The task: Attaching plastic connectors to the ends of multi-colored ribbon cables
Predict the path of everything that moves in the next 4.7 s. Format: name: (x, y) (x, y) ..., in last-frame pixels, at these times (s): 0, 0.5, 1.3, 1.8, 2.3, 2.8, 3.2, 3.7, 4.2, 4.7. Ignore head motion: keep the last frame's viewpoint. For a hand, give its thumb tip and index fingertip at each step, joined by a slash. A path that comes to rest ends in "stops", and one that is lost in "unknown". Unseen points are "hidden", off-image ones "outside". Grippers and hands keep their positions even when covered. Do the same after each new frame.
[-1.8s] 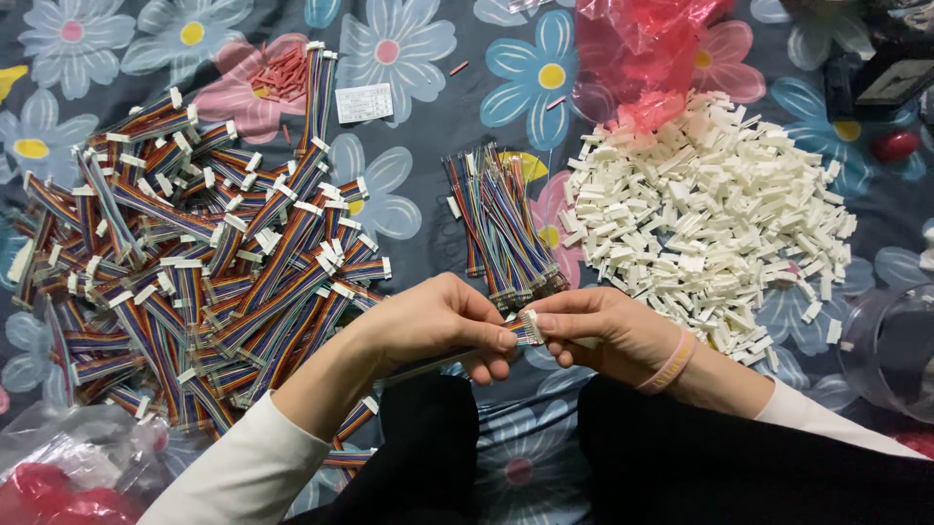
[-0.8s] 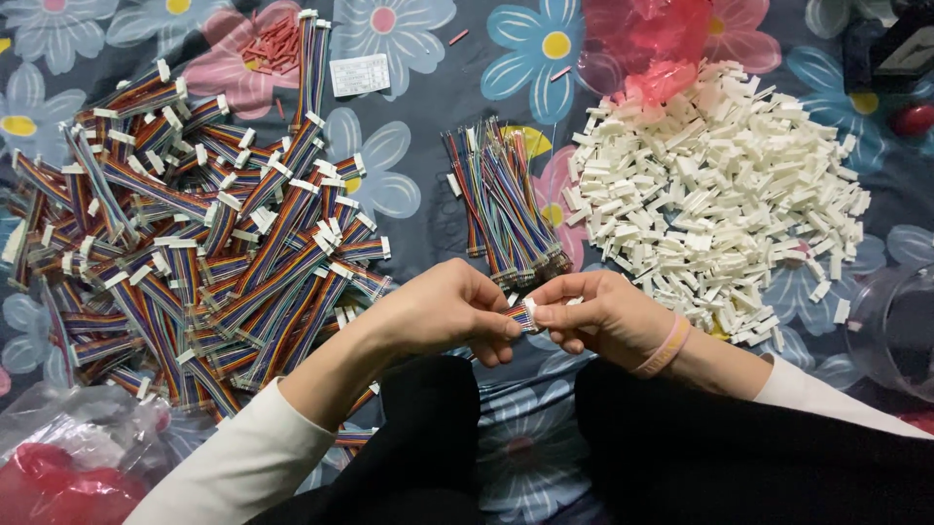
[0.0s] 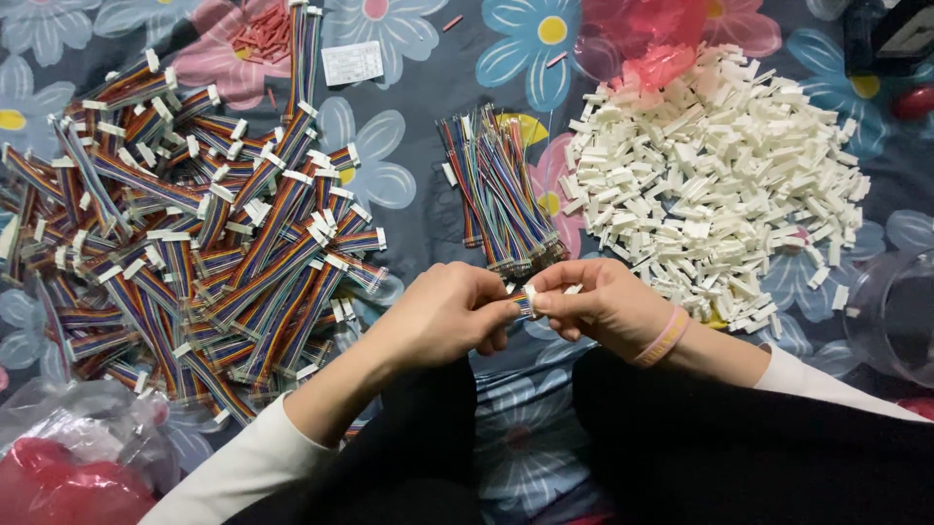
rainbow ribbon cable: (464, 324) (468, 317) (470, 308) (284, 290) (255, 295) stops
rainbow ribbon cable: hidden hidden hidden hidden (481, 206) (494, 227) (489, 241) (485, 275) (516, 338) (517, 337)
white plastic connector: (531, 299) (535, 291) (534, 282) (424, 271) (320, 260) stops
left hand: (521, 310)/(511, 332) (521, 307)/(524, 330) (517, 298)/(509, 313) (378, 260)/(361, 260) (508, 248)/(488, 263) (528, 280)/(535, 282) (521, 256)/(529, 263) (479, 207)/(494, 201) (557, 291)/(557, 291) (559, 292)/(557, 295)
right hand: (536, 304)/(533, 293) (537, 299)/(534, 288) (535, 291)/(532, 280) (553, 253)/(541, 267) (547, 263)/(538, 268) (528, 305)/(540, 320) (522, 303)/(551, 318) (524, 309)/(518, 325) (547, 243)/(531, 254) (537, 248)/(536, 269)

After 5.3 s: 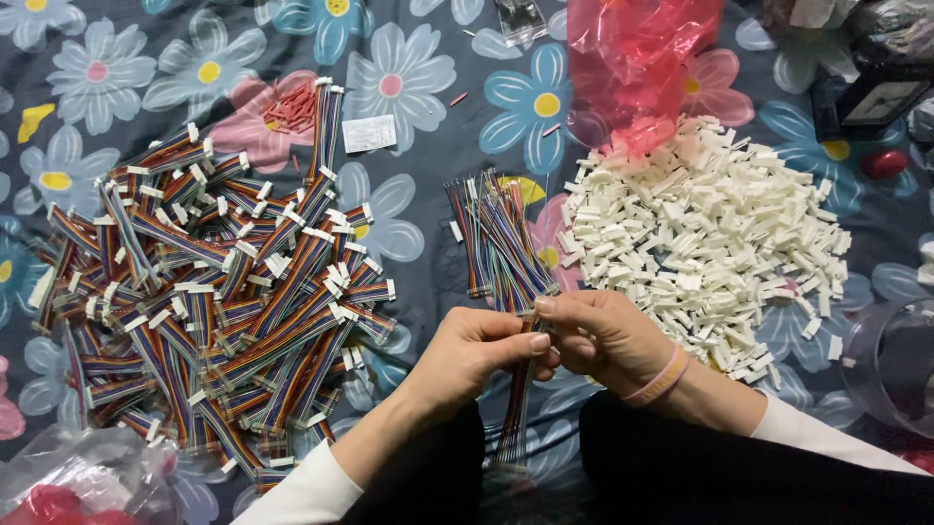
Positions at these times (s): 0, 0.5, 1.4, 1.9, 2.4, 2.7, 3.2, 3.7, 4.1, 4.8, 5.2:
rainbow ribbon cable: (517, 389) (517, 389) (451, 284) (470, 363) (493, 359) (459, 362) (448, 368) (448, 368) (448, 374) stops
white plastic connector: hidden hidden hidden hidden hidden (548, 322) (535, 332) (530, 338) (531, 344) stops
left hand: (555, 344)/(553, 348) (551, 344)/(553, 344) (461, 213)/(478, 220) (522, 336)/(536, 347) (535, 318)/(551, 323) (515, 333)/(525, 341) (514, 351)/(520, 355) (511, 353)/(514, 360) (512, 362)/(513, 366) stops
right hand: (539, 305)/(556, 329) (537, 301)/(553, 334) (580, 294)/(559, 271) (540, 326)/(533, 312) (548, 324)/(533, 315) (551, 318)/(537, 309) (544, 337)/(529, 318) (541, 346)/(526, 324) (538, 347)/(525, 327) stops

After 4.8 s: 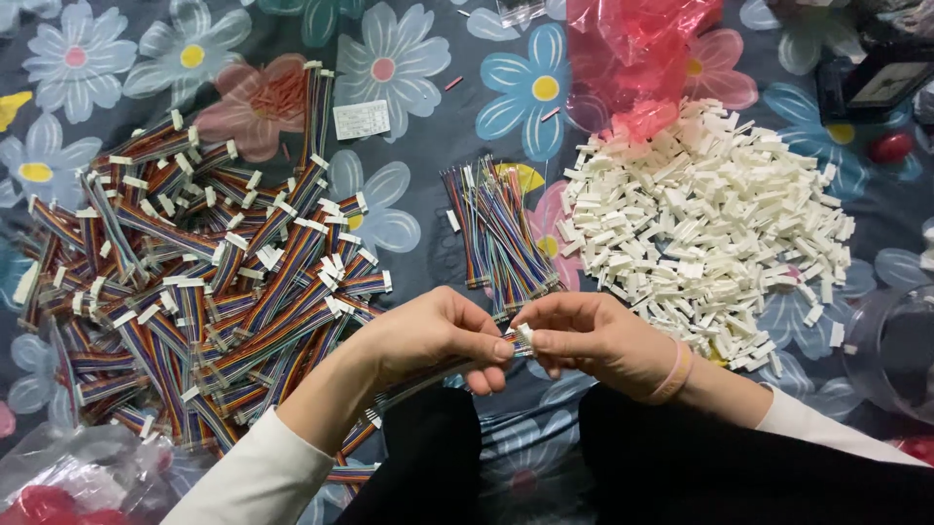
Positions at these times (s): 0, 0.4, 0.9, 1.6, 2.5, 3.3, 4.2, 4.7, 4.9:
rainbow ribbon cable: (445, 372) (445, 371) (446, 374) (453, 371) (461, 362) (472, 338) hidden hidden hidden
rainbow ribbon cable: hidden hidden hidden hidden hidden hidden (476, 248) (508, 263) (485, 254)
white plastic connector: (525, 335) (528, 337) (529, 340) (528, 338) (531, 339) (540, 309) hidden hidden hidden
left hand: (510, 356)/(511, 362) (512, 356)/(511, 360) (516, 357)/(515, 362) (519, 360)/(514, 366) (524, 351)/(507, 376) (524, 328)/(510, 350) (489, 282)/(470, 281) (533, 321)/(534, 299) (534, 298)/(524, 308)
right hand: (530, 340)/(515, 321) (533, 337)/(518, 321) (536, 340)/(524, 328) (533, 340)/(524, 325) (529, 345)/(529, 334) (541, 315)/(540, 305) (562, 287)/(557, 295) (527, 316)/(520, 318) (526, 320)/(529, 328)

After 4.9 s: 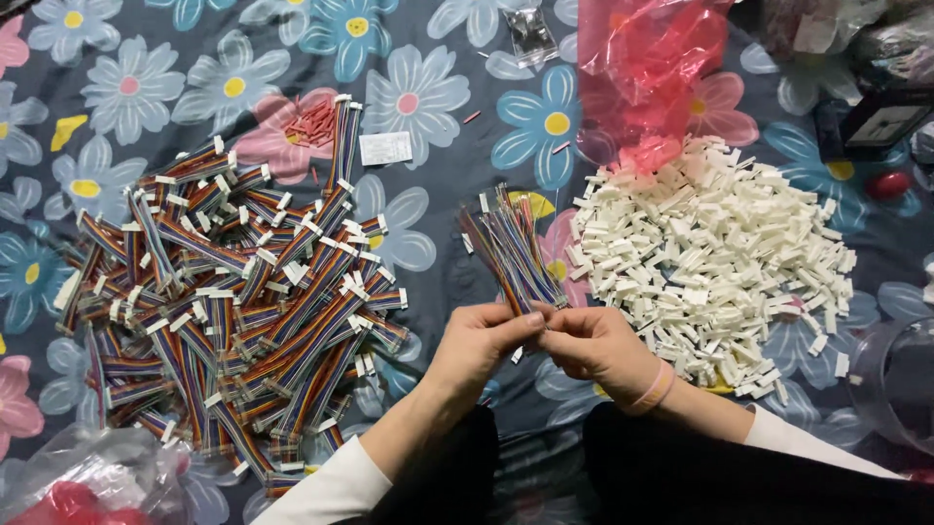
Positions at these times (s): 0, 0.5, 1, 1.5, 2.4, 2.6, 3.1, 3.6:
rainbow ribbon cable: (499, 274) (495, 298) (524, 384) (527, 391) (527, 400) (535, 376) (519, 371) (515, 372)
left hand: (544, 316)/(535, 326) (502, 257)/(499, 272) (556, 327)/(549, 339) (570, 336)/(563, 343) (565, 342)/(559, 358) (567, 328)/(564, 352) (560, 306)/(566, 323) (556, 310)/(567, 324)
right hand: (536, 338)/(539, 346) (534, 362)/(541, 366) (553, 294)/(556, 320) (556, 288)/(558, 326) (554, 308)/(548, 324) (548, 307)/(539, 318) (565, 283)/(556, 301) (564, 283)/(563, 310)

